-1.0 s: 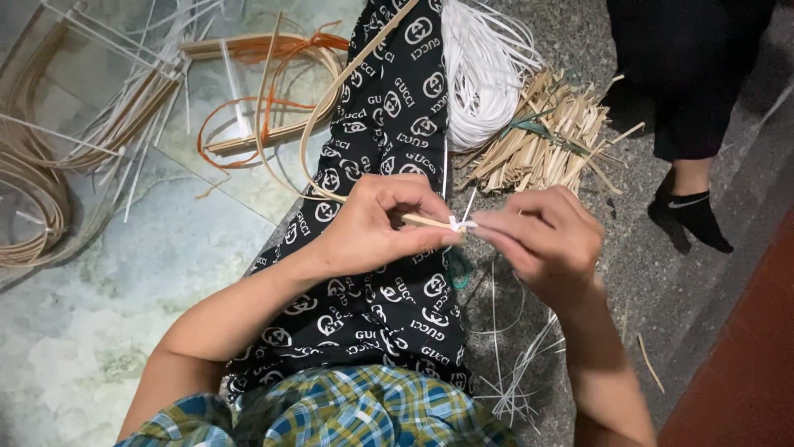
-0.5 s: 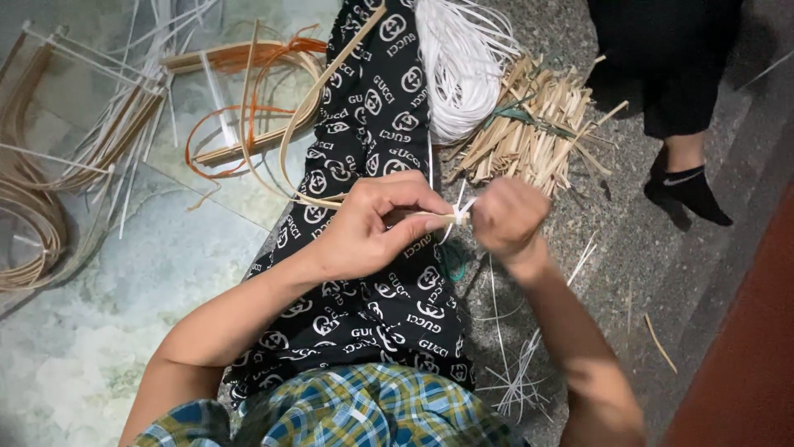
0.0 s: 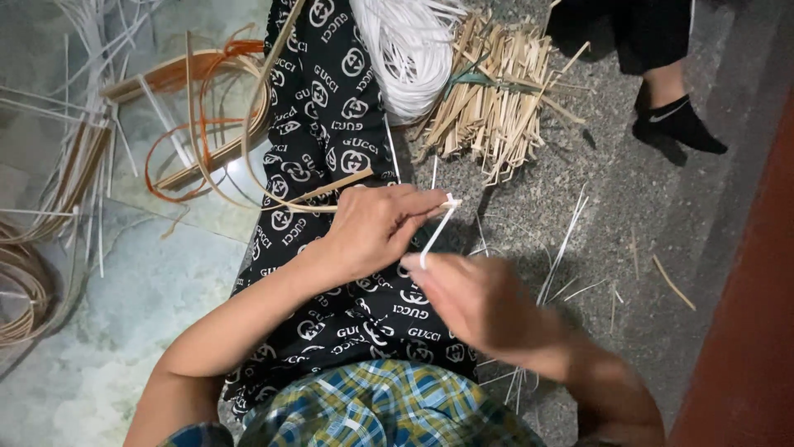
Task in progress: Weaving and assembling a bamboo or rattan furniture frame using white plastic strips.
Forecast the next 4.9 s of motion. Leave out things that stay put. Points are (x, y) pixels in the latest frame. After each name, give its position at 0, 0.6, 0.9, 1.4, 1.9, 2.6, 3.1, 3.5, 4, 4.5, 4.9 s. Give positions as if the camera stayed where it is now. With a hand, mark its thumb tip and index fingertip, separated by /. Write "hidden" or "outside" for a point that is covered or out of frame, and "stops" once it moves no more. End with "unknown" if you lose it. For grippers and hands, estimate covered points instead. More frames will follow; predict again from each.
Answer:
bent bamboo strip frame: (304, 207) (281, 199) (286, 199) (246, 193) (243, 208) (245, 188) (249, 203) (278, 187) (252, 180) (300, 130) (250, 63)
white plastic strip: (435, 233) (429, 235) (451, 205) (437, 225) (444, 176) (488, 230) (406, 227) (346, 223) (408, 218) (425, 131) (370, 188)
left hand: (427, 212)/(440, 198) (419, 215)/(431, 198) (418, 239)/(435, 221) (405, 193)/(423, 165) (412, 198)/(433, 175) (442, 246)/(431, 228) (406, 250)/(409, 234) (356, 240)/(355, 221) (319, 232)/(325, 213) (241, 167)/(245, 153) (182, 116)/(182, 96)
right hand: (422, 267)/(419, 263) (433, 251)/(419, 266) (463, 181)/(453, 201) (440, 264)/(421, 256) (441, 189)/(431, 185) (471, 181)/(460, 205) (323, 215)/(320, 176) (314, 205)/(312, 171) (445, 228)/(469, 210) (625, 157)/(615, 144) (715, 257)/(719, 243)

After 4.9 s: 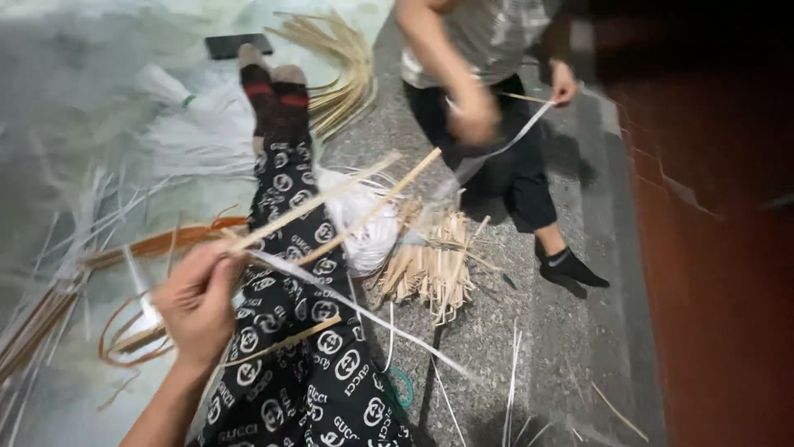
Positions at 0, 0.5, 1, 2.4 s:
bent bamboo strip frame: (279, 223) (319, 266) (320, 281) (307, 285)
white plastic strip: (354, 307) (319, 279) (329, 311) (404, 269)
left hand: (226, 255)/(230, 242) (285, 293)/(289, 280) (302, 310)/(309, 288) (274, 306)/(278, 293)
right hand: (650, 373)/(649, 360) (349, 292)/(348, 264) (334, 316)/(321, 317) (471, 226)/(473, 221)

